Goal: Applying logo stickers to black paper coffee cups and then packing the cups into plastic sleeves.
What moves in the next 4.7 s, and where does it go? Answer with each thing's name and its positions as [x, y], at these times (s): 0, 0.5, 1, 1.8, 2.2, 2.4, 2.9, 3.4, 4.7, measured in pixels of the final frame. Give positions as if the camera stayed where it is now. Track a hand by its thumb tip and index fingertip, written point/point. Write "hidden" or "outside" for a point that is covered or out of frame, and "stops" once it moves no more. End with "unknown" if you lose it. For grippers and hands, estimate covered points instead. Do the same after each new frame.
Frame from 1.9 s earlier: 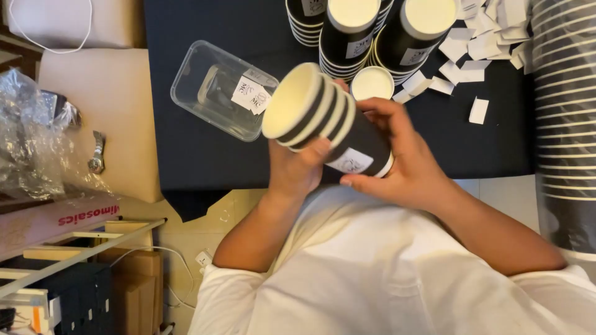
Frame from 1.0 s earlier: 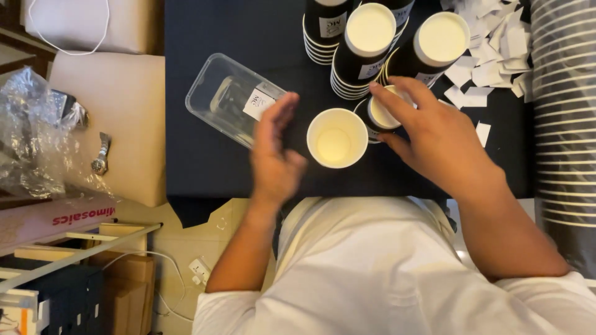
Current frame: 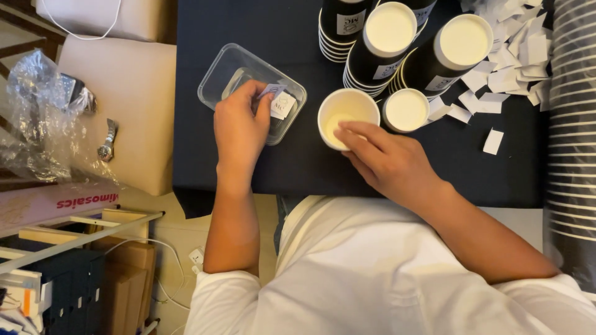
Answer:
white logo sticker: [271, 93] [354, 145] [390, 145] stops
left hand: [270, 98]/[269, 97] [347, 152]/[351, 138] [393, 169]/[397, 157] [396, 172]/[398, 163] stops
right hand: [348, 145]/[338, 137] [377, 174]/[380, 166] [403, 169]/[407, 161] [403, 171]/[406, 167] stops

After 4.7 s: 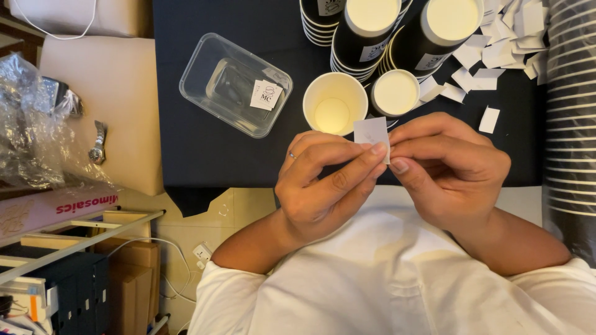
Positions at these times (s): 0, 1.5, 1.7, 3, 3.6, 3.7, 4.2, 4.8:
white logo sticker: [372, 134] [372, 137] [372, 138] [372, 135] [373, 131] [374, 132] [383, 130] [472, 58]
left hand: [379, 161]/[379, 152] [380, 164]/[382, 155] [381, 165]/[382, 156] [381, 160]/[382, 153] [387, 157]/[386, 146] [387, 155]/[382, 148] [386, 145]/[382, 148] [479, 72]/[472, 80]
right hand: [390, 158]/[391, 154] [389, 160]/[393, 158] [392, 161]/[393, 157] [393, 156]/[395, 154] [392, 147]/[397, 153] [393, 148]/[394, 152] [400, 143]/[402, 148] [455, 108]/[489, 87]

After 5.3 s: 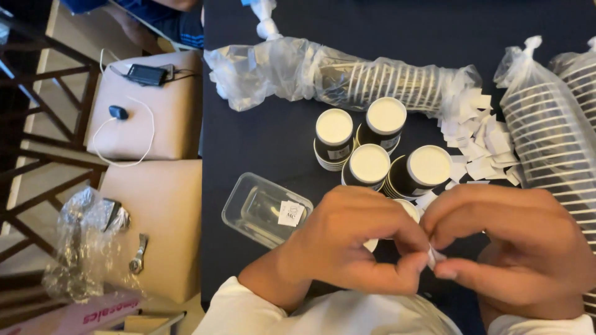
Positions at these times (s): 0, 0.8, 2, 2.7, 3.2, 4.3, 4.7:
short stack of black paper cups: [370, 245] [370, 245] [370, 245] [370, 245] [370, 245] [370, 245] [337, 229]
white logo sticker: [433, 255] [422, 192] [411, 222] [420, 177] [411, 179] [395, 233] [452, 222]
left hand: [427, 251]/[423, 252] [415, 191]/[411, 198] [407, 248]/[400, 230] [412, 193]/[405, 188] [411, 193]/[398, 175] [366, 258]/[334, 215] [363, 249]/[315, 212]
right hand: [434, 268]/[437, 247] [427, 206]/[421, 176] [431, 256]/[457, 169] [425, 177]/[468, 140] [412, 177]/[452, 137] [404, 241]/[372, 188] [461, 218]/[452, 216]

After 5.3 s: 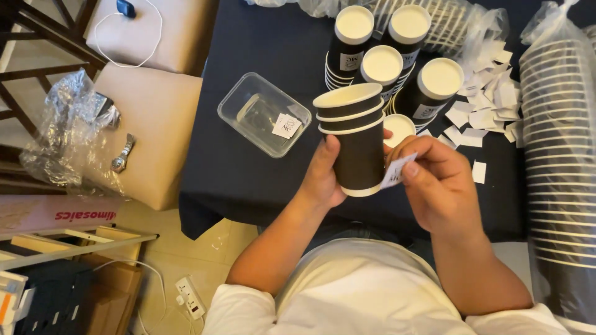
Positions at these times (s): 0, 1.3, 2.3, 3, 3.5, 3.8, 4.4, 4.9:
black paper cup: [358, 158] [360, 144] [402, 166] [403, 174] [505, 103] [382, 134] [395, 123] [395, 123]
short stack of black paper cups: [349, 107] [362, 98] [416, 115] [360, 153] [341, 151] [333, 150] [343, 128] [343, 128]
white logo sticker: [398, 171] [376, 154] [412, 172] [388, 194] hidden hidden hidden hidden
white logo sticker: [288, 126] [288, 126] [288, 126] [288, 126] [288, 126] [288, 126] [295, 120] [296, 115]
left hand: [333, 137]/[375, 127] [377, 145]/[346, 114] [405, 160]/[389, 117] [377, 185]/[346, 123] [358, 171]/[330, 131] [348, 173]/[321, 136] [295, 136]/[290, 108] [295, 124]/[293, 113]
right hand: [403, 164]/[399, 168] [378, 150]/[381, 156] [439, 177]/[435, 130] [408, 195]/[397, 155] [508, 139]/[575, 81] [376, 152]/[380, 111] [371, 175]/[384, 158] [371, 164]/[373, 155]

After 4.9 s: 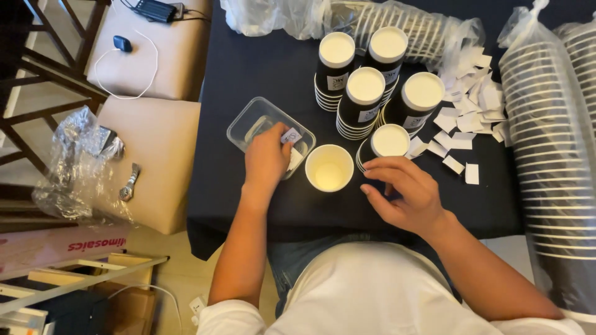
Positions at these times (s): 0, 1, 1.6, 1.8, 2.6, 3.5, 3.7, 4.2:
white logo sticker: [291, 137] [311, 127] [373, 86] [368, 76] [398, 124] [396, 103] stops
left hand: [290, 146]/[287, 135] [303, 131]/[307, 128] [377, 107]/[373, 92] [369, 102]/[375, 92] [390, 158]/[392, 147] [386, 137]/[388, 125] stops
right hand: [363, 183]/[364, 175] [361, 163]/[363, 161] [365, 114]/[378, 96] [373, 107]/[384, 92] [404, 156]/[443, 144] [402, 140]/[441, 128] stops

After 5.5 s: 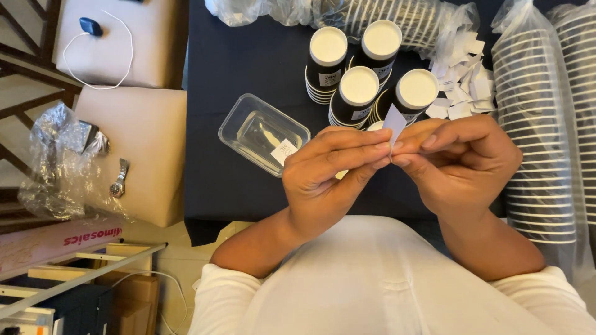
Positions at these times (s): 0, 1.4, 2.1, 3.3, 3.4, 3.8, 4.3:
white logo sticker: [394, 125] [374, 120] [377, 130] [375, 127] [375, 126] [380, 125] [379, 131]
left hand: [386, 160]/[386, 151] [370, 140]/[370, 138] [381, 142]/[363, 128] [371, 134]/[355, 119] [373, 138]/[353, 123] [370, 135]/[366, 117] [367, 133]/[364, 131]
right hand: [397, 157]/[434, 147] [388, 149]/[413, 114] [387, 132]/[423, 109] [377, 152]/[408, 102] [373, 144]/[407, 105] [381, 136]/[417, 98] [372, 138]/[408, 102]

